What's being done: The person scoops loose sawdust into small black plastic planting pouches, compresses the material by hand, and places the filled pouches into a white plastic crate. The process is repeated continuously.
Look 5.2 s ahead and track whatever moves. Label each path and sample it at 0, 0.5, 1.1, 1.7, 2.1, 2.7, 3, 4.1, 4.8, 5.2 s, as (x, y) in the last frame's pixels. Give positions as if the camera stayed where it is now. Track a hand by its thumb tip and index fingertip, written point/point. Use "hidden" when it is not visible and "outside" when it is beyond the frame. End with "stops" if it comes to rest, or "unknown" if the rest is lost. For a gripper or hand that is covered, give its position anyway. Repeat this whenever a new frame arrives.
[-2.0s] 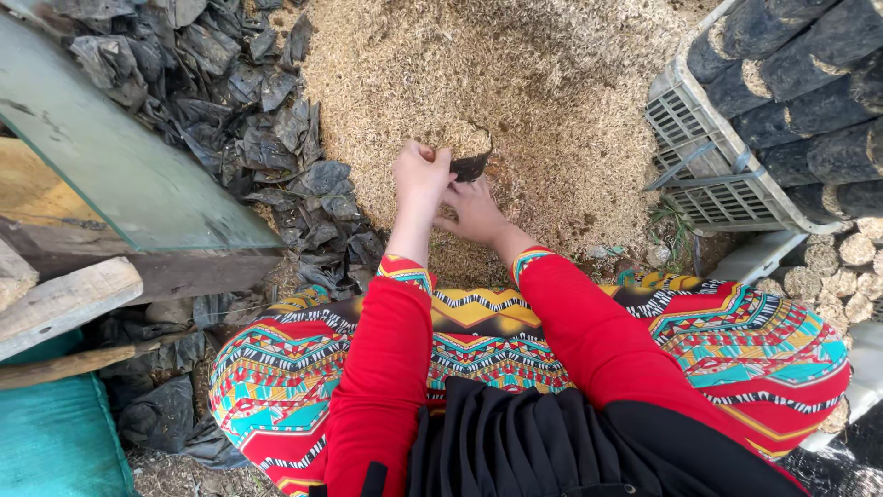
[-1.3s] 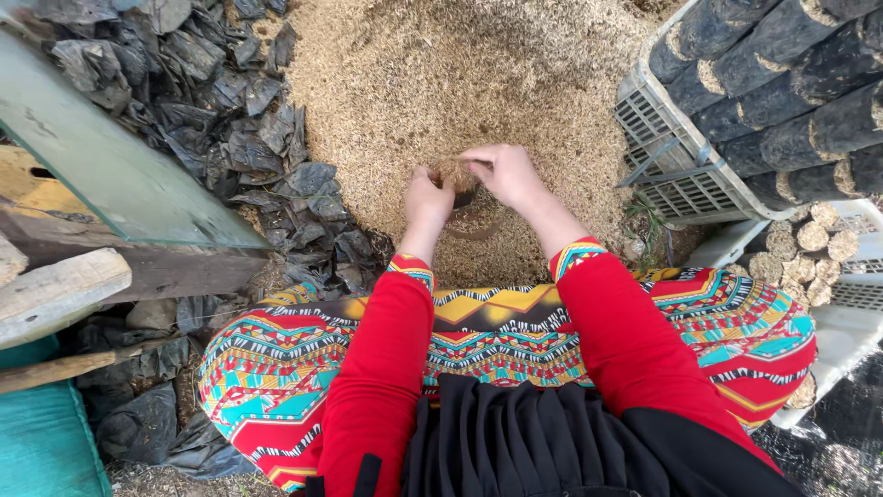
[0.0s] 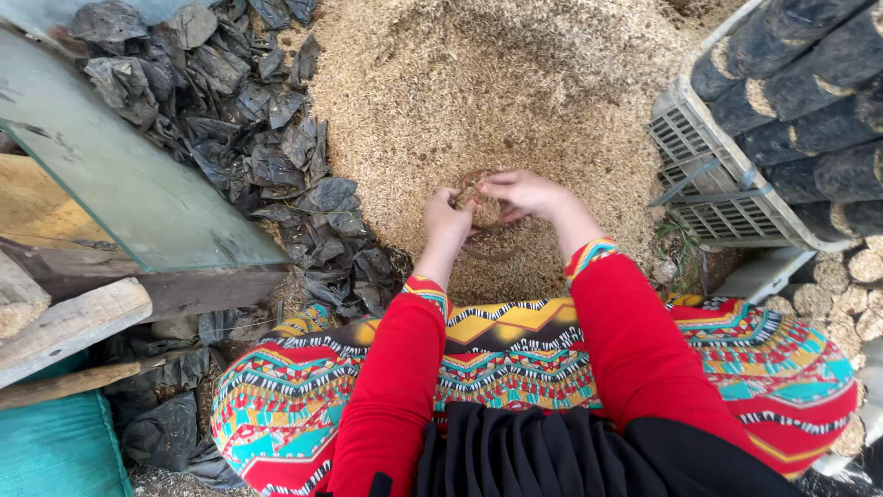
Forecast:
left hand: (474, 200)/(464, 199) (472, 201)/(460, 208) (460, 200)/(453, 206) (476, 206)/(464, 201) (477, 212)/(465, 217) (461, 205)/(459, 204) (470, 210)/(453, 211) (473, 196)/(461, 188) (470, 200)/(456, 200) (467, 197)/(452, 201)
right hand: (483, 188)/(481, 184) (460, 168)/(460, 154) (484, 197)/(475, 184) (491, 202)/(494, 192) (481, 195)/(489, 187) (473, 210)/(479, 186) (479, 195)/(481, 189) (489, 199)/(489, 193) (485, 197)/(481, 184) (504, 244)/(503, 224)

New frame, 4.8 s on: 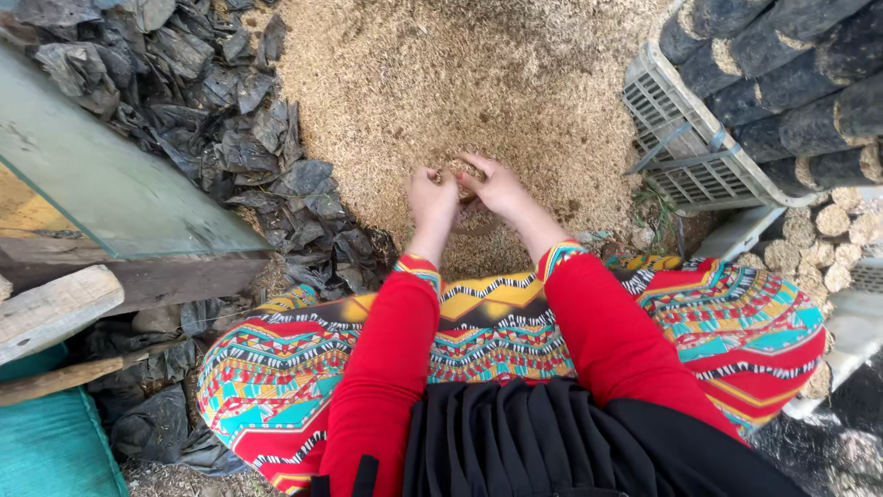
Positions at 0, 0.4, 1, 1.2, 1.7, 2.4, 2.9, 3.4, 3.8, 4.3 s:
black plastic planting pouch: (459, 179) (458, 177) (465, 177) (464, 175) (460, 168) (467, 175) (469, 176) (505, 170) (710, 167) hidden
left hand: (449, 172)/(434, 172) (446, 169)/(431, 174) (458, 165)/(435, 145) (465, 166)/(456, 156) (459, 162)/(444, 167) (455, 161)/(453, 155) (457, 155)/(462, 163) (487, 157)/(499, 148) (741, 122)/(712, 118) outside
right hand: (463, 167)/(459, 154) (485, 215)/(483, 195) (478, 169)/(486, 155) (469, 171)/(481, 154) (466, 154)/(478, 135) (473, 161)/(476, 148) (473, 170)/(473, 145) (515, 170)/(504, 145) (735, 150)/(714, 124) outside

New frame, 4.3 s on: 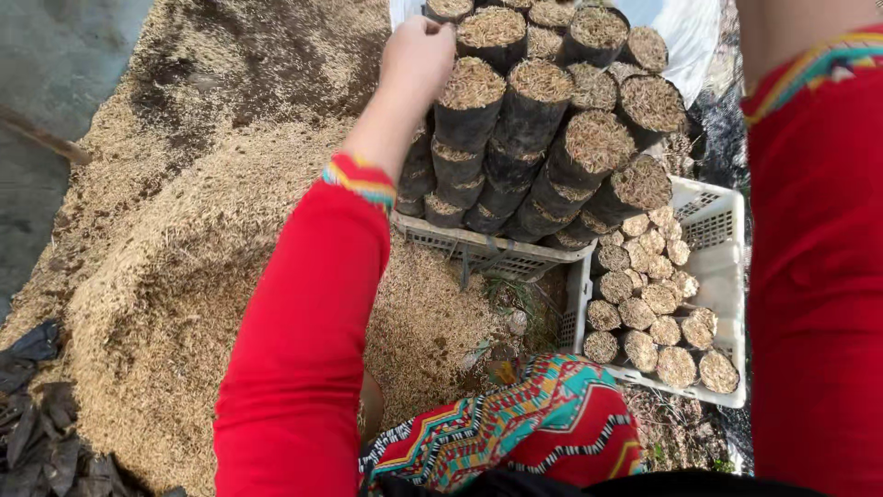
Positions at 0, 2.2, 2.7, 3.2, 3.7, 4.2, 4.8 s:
black plastic planting pouch: hidden hidden hidden hidden hidden (287, 467) (282, 408)
right hand: outside (561, 69)/(565, 67) unknown

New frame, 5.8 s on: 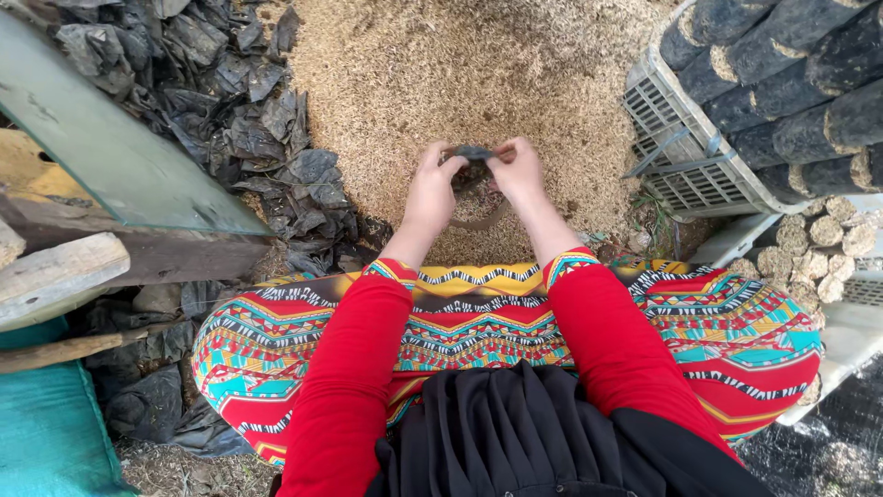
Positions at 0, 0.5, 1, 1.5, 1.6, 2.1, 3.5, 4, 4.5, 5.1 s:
black plastic planting pouch: (472, 164) (439, 171) (381, 130) (432, 145) (456, 160) (483, 166) (472, 161) (465, 164) (445, 141) (469, 147)
left hand: (446, 183)/(461, 168) (423, 178)/(420, 174) (363, 141)/(365, 126) (416, 152)/(422, 141) (437, 162)/(442, 156) (467, 172)/(464, 158) (448, 159)/(461, 146) (440, 157)/(441, 144) (414, 129)/(412, 133) (446, 151)/(436, 148)
right hand: (487, 164)/(493, 153) (465, 169)/(464, 155) (379, 180)/(367, 163) (457, 113)/(458, 92) (479, 120)/(484, 97) (470, 146)/(472, 121) (477, 130)/(472, 114) (480, 175)/(465, 172) (455, 192)/(487, 136) (493, 173)/(491, 165)

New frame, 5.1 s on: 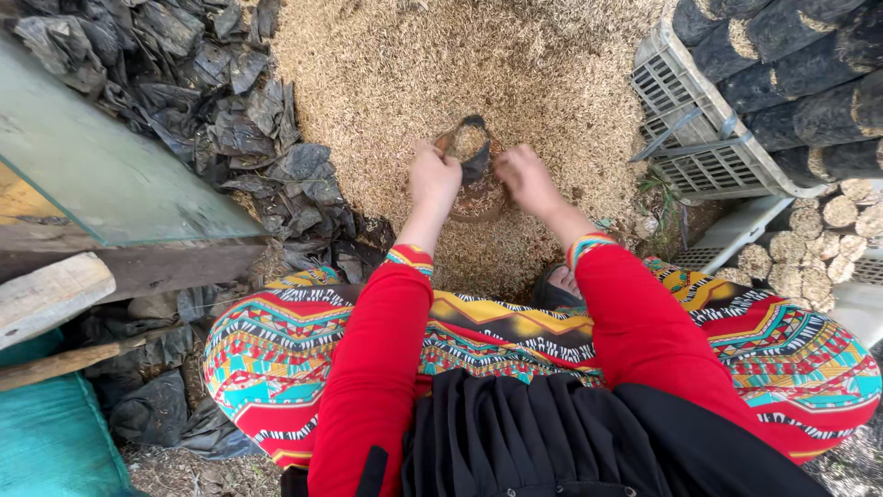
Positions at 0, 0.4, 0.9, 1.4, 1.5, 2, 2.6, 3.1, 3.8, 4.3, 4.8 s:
black plastic planting pouch: (469, 148) (470, 154) (470, 158) (472, 166) (476, 176) (483, 161) (476, 159) (477, 161) (477, 164) (466, 155) (476, 166)
left hand: (444, 154)/(433, 150) (453, 146)/(449, 146) (451, 148)/(444, 157) (458, 174)/(449, 179) (463, 175)/(440, 171) (452, 160)/(468, 149) (457, 165)/(466, 142) (459, 157)/(450, 146) (451, 162)/(463, 147) (452, 170)/(459, 147) (456, 170)/(458, 144)
right hand: (495, 174)/(492, 165) (477, 144)/(474, 136) (494, 176)/(467, 165) (552, 202)/(568, 202) (534, 210)/(548, 209) (539, 158)/(538, 151) (479, 170)/(466, 165) (513, 230)/(534, 185) (502, 165)/(491, 140) (478, 165)/(471, 161) (475, 160)/(468, 154)

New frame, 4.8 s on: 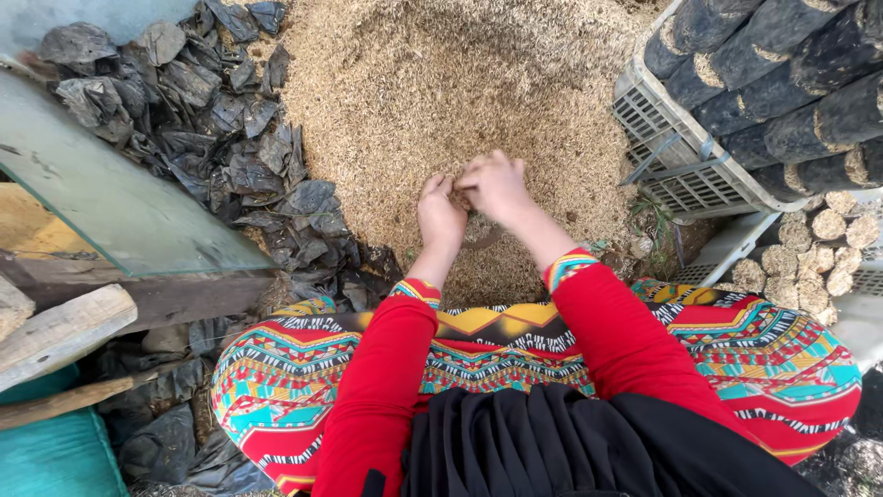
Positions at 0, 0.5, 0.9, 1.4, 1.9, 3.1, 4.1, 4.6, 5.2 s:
left hand: (448, 202)/(449, 178) (452, 202)/(444, 177) (458, 194)/(444, 189) (456, 201)/(442, 203) (448, 192)/(441, 197) (444, 200)/(436, 205) (446, 204)/(438, 204) (456, 195)/(444, 202) (459, 204)/(452, 192)
right hand: (465, 193)/(458, 187) (464, 191)/(460, 184) (471, 196)/(475, 186) (505, 242)/(509, 238) (482, 186)/(475, 176) (464, 201)/(455, 196) (499, 266)/(505, 259) (486, 179)/(482, 173) (466, 195)/(470, 183)

